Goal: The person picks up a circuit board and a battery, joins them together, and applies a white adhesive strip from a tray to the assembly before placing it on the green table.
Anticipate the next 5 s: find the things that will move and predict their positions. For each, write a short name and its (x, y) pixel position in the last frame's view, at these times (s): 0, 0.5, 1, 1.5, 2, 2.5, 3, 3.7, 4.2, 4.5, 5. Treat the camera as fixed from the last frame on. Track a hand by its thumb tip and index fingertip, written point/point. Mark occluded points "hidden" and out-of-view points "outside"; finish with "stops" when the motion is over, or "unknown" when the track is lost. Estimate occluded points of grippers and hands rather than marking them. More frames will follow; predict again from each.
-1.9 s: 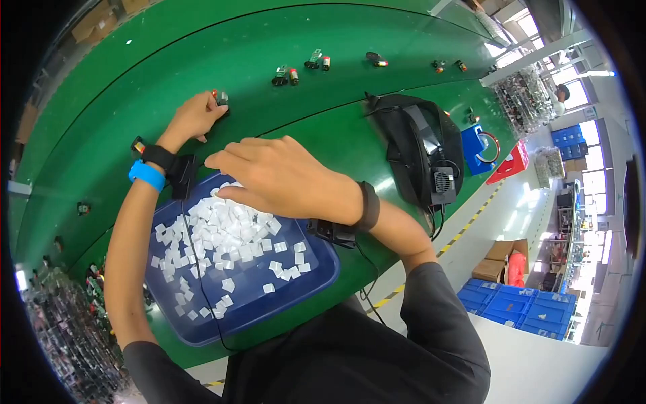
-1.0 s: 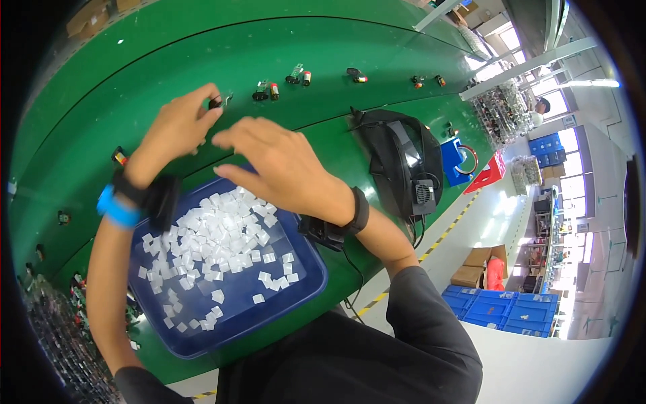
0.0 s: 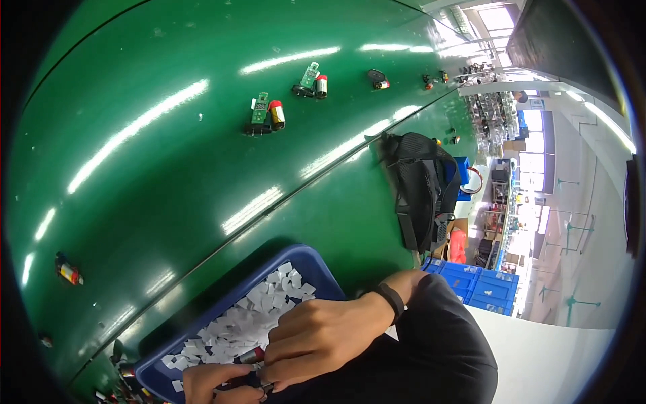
circuit board with battery: (252, 368) (261, 388) outside (276, 403) (276, 392) outside outside outside outside outside outside
left hand: (257, 383)/(254, 388) (265, 401)/(235, 392) (239, 395)/(240, 378) (264, 392)/(243, 377) (249, 386)/(243, 382) outside/(260, 402) outside/(283, 396) outside outside/(281, 389) outside/(290, 383) (305, 401)/(286, 378)
right hand: (282, 384)/(270, 371) (298, 358)/(281, 363) (286, 373)/(281, 383) (281, 373)/(283, 366) (277, 385)/(274, 382) (286, 386)/(288, 391) (304, 388)/(303, 394) (307, 395)/outside (313, 387)/outside (315, 382)/outside (311, 379)/(308, 403)

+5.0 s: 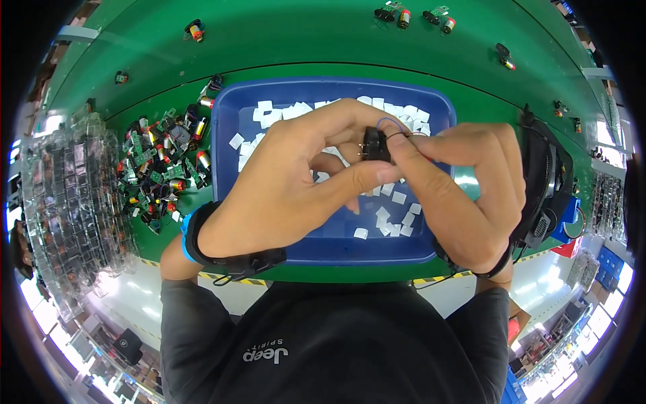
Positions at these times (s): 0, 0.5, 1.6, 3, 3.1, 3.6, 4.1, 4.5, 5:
circuit board with battery: (382, 146) (395, 133) (263, 27) (184, 48) stops
circuit board with battery: (394, 14) (394, 14) (373, 12) (376, 136) (383, 139) (373, 134) (370, 121) (371, 123) (365, 138)
white adhesive square: hidden hidden hidden hidden (390, 156) (385, 154) (382, 142) (377, 137) (365, 160)
left hand: (388, 169)/(395, 126) (383, 160)/(392, 98) (278, 37)/(264, 27) (364, 169)/(363, 146) (364, 155)/(362, 146) (364, 167)/(373, 146) (356, 152)/(364, 131) (349, 152)/(353, 126) (348, 139)/(351, 128)
right hand: (407, 164)/(404, 139) (395, 173)/(416, 148) (370, 1)/outside (404, 169)/(401, 150) (401, 181)/(390, 161) (404, 181)/(392, 166) (401, 153)/(401, 140) (408, 115)/(407, 88) (381, 160)/(378, 114)

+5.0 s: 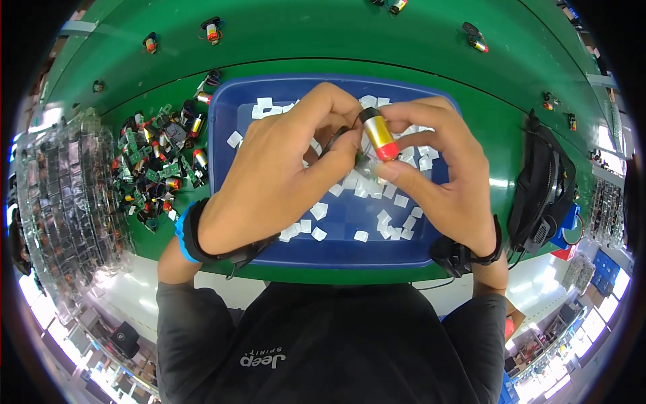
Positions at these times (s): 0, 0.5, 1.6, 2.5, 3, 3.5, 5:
circuit board with battery: (369, 140) (372, 157) (373, 151) (375, 152) (381, 148) (322, 36) (232, 31)
circuit board with battery: (391, 4) (391, 4) (391, 4) (391, 4) (391, 4) (391, 4) (402, 161)
left hand: (352, 142)/(355, 130) (340, 155)/(348, 145) (350, 175)/(375, 140) (369, 177)/(378, 129) (375, 175)/(378, 119) (325, 48)/(321, 37) (373, 202)/(391, 186)
right hand: (386, 165)/(385, 118) (384, 163)/(386, 132) (402, 170)/(389, 151) (397, 170)/(403, 165) (394, 178)/(391, 160) (395, 71)/(385, 74) (416, 178)/(425, 180)

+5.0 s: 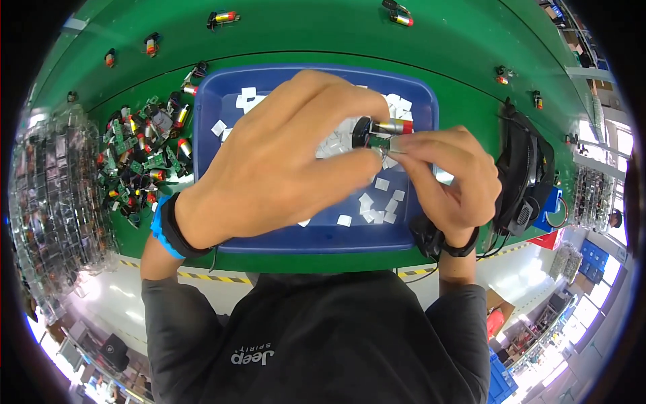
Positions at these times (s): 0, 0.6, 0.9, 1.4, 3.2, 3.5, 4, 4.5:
circuit board with battery: (382, 133) (383, 120) (379, 130) (380, 133) (364, 144) (366, 144) (369, 137) (402, 132)
white adhesive square: (399, 143) (388, 146) (381, 152) (382, 159) hidden (384, 144) hidden hidden
left hand: (356, 174)/(373, 153) (362, 146)/(364, 124) (362, 170)/(359, 128) (355, 181)/(353, 132) (346, 156)/(363, 132) (350, 160)/(370, 131) (360, 169)/(370, 134) (373, 151)/(375, 99)
right hand: (397, 152)/(405, 148) (398, 155)/(408, 128) (388, 159)/(394, 138) (393, 167)/(394, 148) (380, 171)/(381, 145) (389, 168)/(391, 148) (394, 166)/(393, 146) (385, 177)/(400, 151)

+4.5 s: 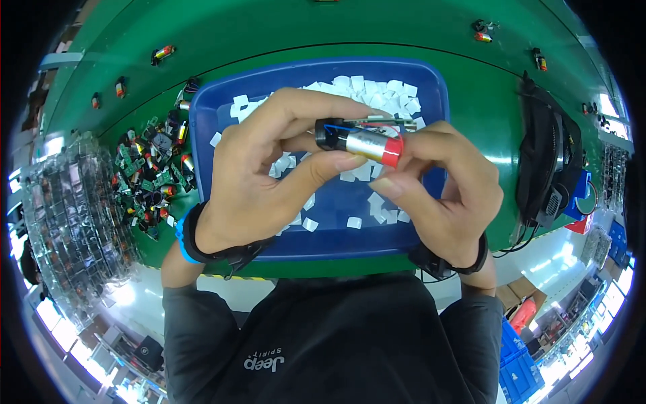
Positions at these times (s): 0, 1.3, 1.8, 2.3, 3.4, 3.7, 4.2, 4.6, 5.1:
circuit board with battery: (363, 139) (359, 183) (204, 84) (152, 57) stops
circuit board with battery: hidden outside outside (369, 88) (377, 139) (383, 136) (391, 128) (387, 151) (375, 142)
white adhesive square: hidden hidden hidden (396, 115) (394, 145) (393, 155) (396, 155) (390, 156) (382, 157)
left hand: (356, 157)/(353, 95) (352, 162)/(365, 145) outside (343, 97)/(350, 53) (335, 155)/(370, 105) (337, 154)/(373, 112) (362, 172)/(364, 120) (364, 176)/(369, 139) (351, 180)/(345, 143)
right hand: (380, 181)/(392, 150) (364, 191)/(368, 154) (370, 192)/(370, 173) (397, 147)/(406, 114) (379, 180)/(397, 157) (410, 153)/(414, 128) (398, 153)/(398, 136) (388, 177)/(393, 157) (394, 163)/(395, 142)

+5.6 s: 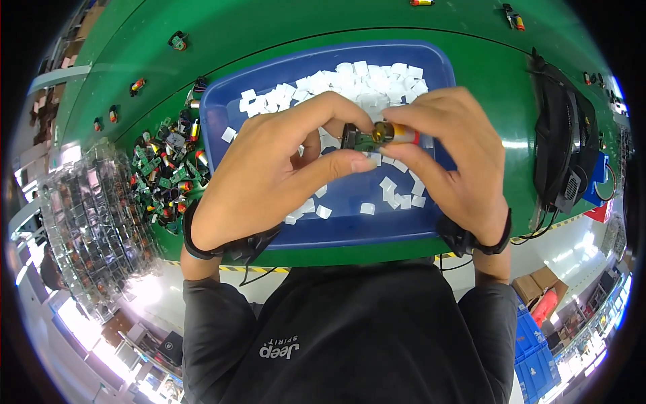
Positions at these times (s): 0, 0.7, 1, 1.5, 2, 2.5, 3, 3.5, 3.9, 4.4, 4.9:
circuit board with battery: (380, 135) (378, 170) (369, 188) (378, 173) (380, 164) (383, 151) (383, 126) (380, 137) (379, 144) (359, 147) (377, 169)
left hand: (359, 165)/(358, 125) (344, 167)/(354, 162) (348, 175)/(355, 174) (353, 155)/(374, 157) (350, 158)/(375, 150) (370, 181)/(379, 141) (373, 155)/(371, 97) (373, 159)/(377, 106) (369, 168)/(376, 110) (373, 164)/(381, 126) (374, 177)/(387, 150)
right hand: (393, 150)/(395, 114) (391, 182)/(392, 161) (392, 186)/(395, 183) (391, 183)/(399, 183) (391, 183)/(394, 176) (403, 159)/(398, 153) (420, 170)/(447, 132) (396, 160)/(396, 134) (393, 171)/(393, 136) (378, 183)/(387, 139) (382, 200)/(397, 159)

